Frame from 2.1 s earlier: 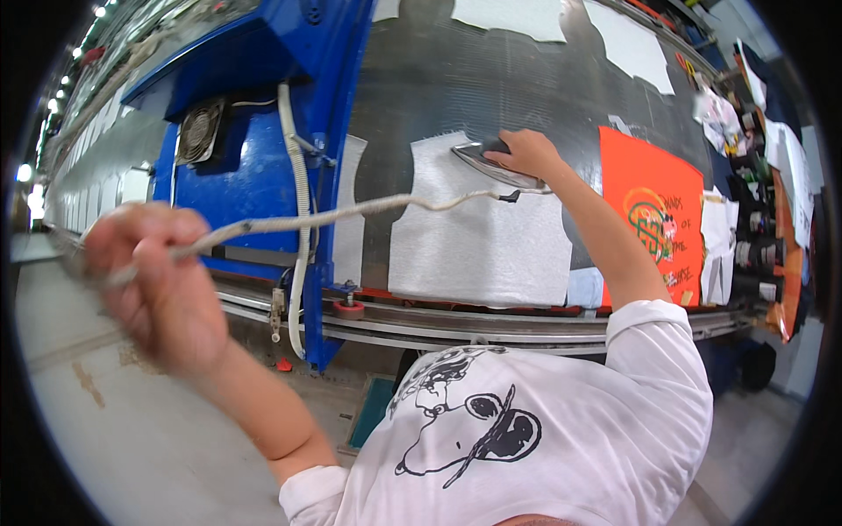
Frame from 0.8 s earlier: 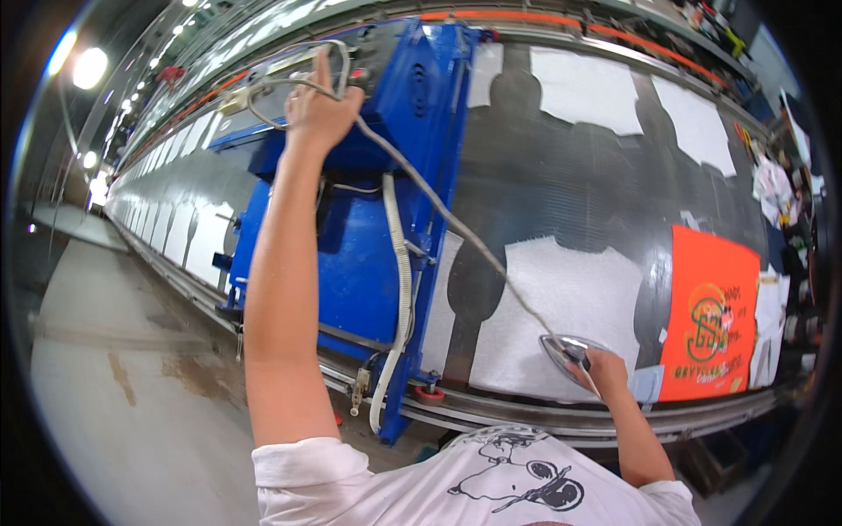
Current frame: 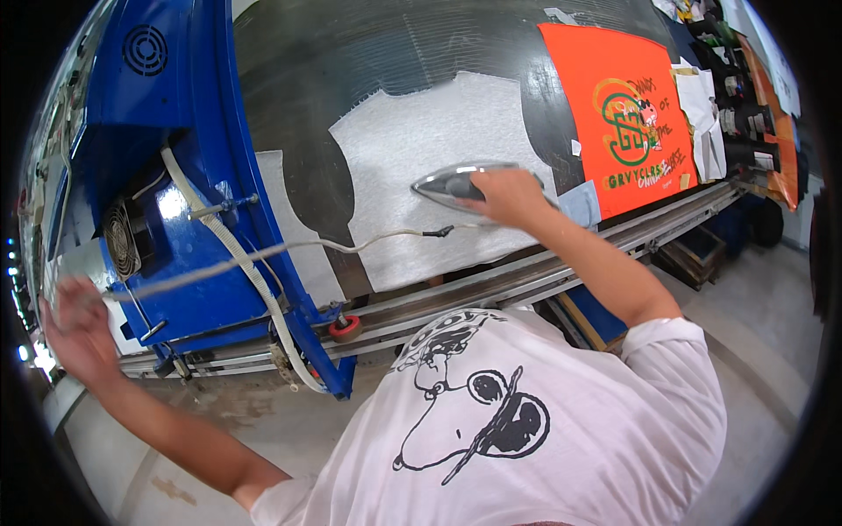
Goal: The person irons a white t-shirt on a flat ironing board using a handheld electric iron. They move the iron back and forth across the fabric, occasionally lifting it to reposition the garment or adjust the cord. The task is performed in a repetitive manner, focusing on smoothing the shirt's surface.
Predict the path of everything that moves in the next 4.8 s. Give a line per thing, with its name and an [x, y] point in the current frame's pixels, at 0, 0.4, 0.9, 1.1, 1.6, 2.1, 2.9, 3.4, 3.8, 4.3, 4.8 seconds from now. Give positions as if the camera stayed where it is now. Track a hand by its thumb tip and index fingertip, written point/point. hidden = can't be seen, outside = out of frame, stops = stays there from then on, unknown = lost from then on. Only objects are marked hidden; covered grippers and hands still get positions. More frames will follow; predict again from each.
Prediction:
handheld electric iron: [467, 187] [415, 108] [457, 237] [456, 254] [312, 171] [323, 242] [300, 159] [342, 276] [248, 247] [223, 207] [240, 220]
white iron power cord: [224, 267] [246, 356] [264, 366] [269, 358] [253, 408] [230, 424] [250, 378] [228, 385] [213, 387] [213, 375] [212, 374]
left hand: [39, 282]/[53, 253] [191, 460]/[167, 420] [201, 464]/[139, 402] [199, 418]/[179, 356] [238, 442]/[216, 395] [224, 438]/[202, 409] [238, 391]/[221, 371] [216, 393]/[208, 370] [201, 396]/[196, 372] [207, 392]/[206, 364] [201, 391]/[201, 363]
right hand: [460, 201]/[482, 188] [401, 102]/[424, 87] [455, 259]/[468, 238] [451, 269]/[466, 247] [291, 176]/[304, 149] [318, 251]/[334, 227] [281, 162]/[299, 139] [339, 283]/[353, 264] [240, 253]/[251, 233] [209, 210]/[219, 189] [233, 228]/[243, 207]

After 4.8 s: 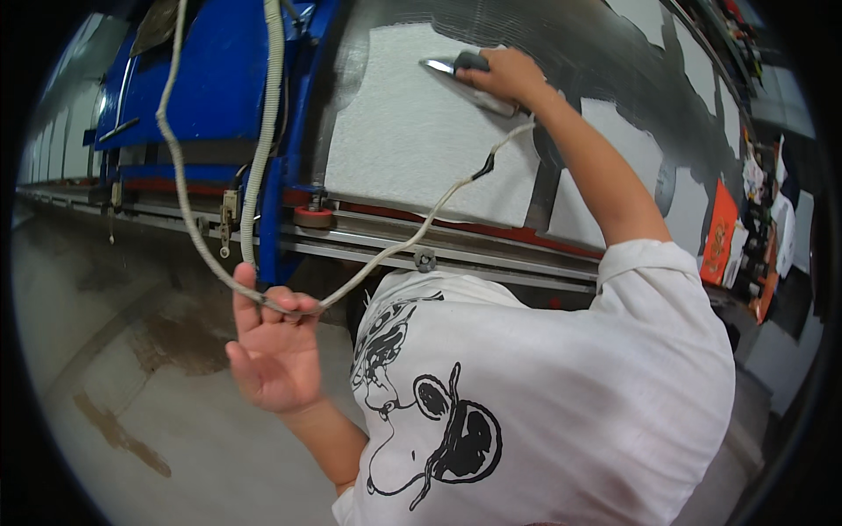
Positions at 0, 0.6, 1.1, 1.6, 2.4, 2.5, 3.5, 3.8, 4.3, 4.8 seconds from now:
handheld electric iron: [471, 79] [468, 98] [447, 178] [328, 86] [345, 39] [340, 41] [375, 63] [351, 168] [264, 87] [277, 53]
white iron power cord: [283, 310] [276, 284] [230, 265] [156, 262] [172, 223] [181, 222] [184, 217] [167, 227] [137, 226] [148, 206]
left hand: [221, 350]/[243, 262] [214, 315]/[243, 239] [177, 289]/[212, 231] [120, 279]/[145, 230] [135, 246]/[170, 202] [143, 242]/[179, 202] [141, 234]/[174, 194] [134, 242]/[161, 203] [114, 239]/[132, 206] [126, 221]/[148, 190]
right hand: [460, 78]/[485, 71] [460, 94]/[484, 90] [442, 182]/[465, 170] [316, 82]/[346, 70] [325, 31]/[361, 20] [323, 35]/[358, 24] [356, 55]/[385, 54] [344, 172]/[368, 160] [261, 87]/[275, 72] [270, 47]/[282, 31]

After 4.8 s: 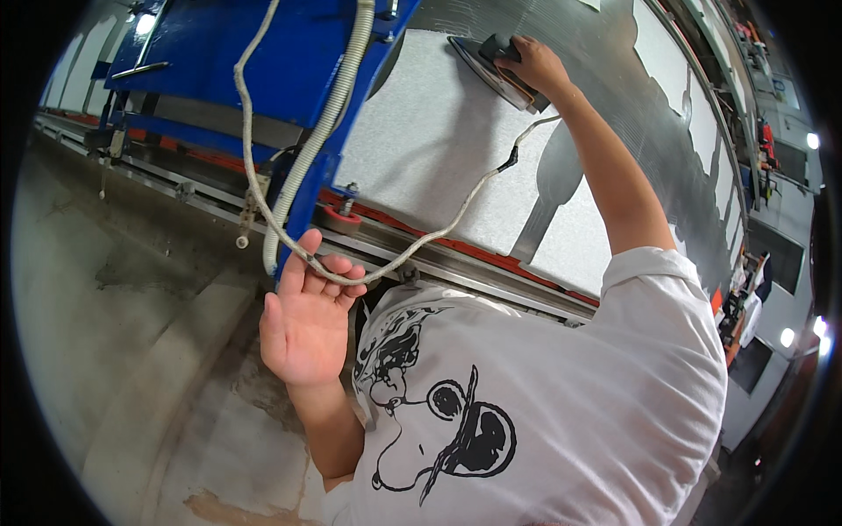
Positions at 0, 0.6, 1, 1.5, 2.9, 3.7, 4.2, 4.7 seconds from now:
handheld electric iron: [497, 71] [499, 72] [502, 106] [484, 150] [476, 42] [441, 197] [479, 76] [411, 166]
white iron power cord: [326, 274] [328, 258] [316, 234] [294, 232] [285, 245] [241, 220] [267, 211] [210, 212]
left hand: [254, 297]/[310, 229] [259, 281]/[312, 220] [237, 259]/[300, 193] [226, 247]/[283, 188] [220, 271]/[273, 210] [187, 241]/[227, 182] [197, 229]/[242, 178] [161, 227]/[201, 181]
right hand: [498, 60]/[513, 49] [495, 57]/[515, 48] [495, 106]/[522, 104] [481, 151]/[507, 155] [465, 24]/[491, 31] [434, 206]/[458, 197] [464, 59]/[489, 65] [401, 160]/[431, 157]

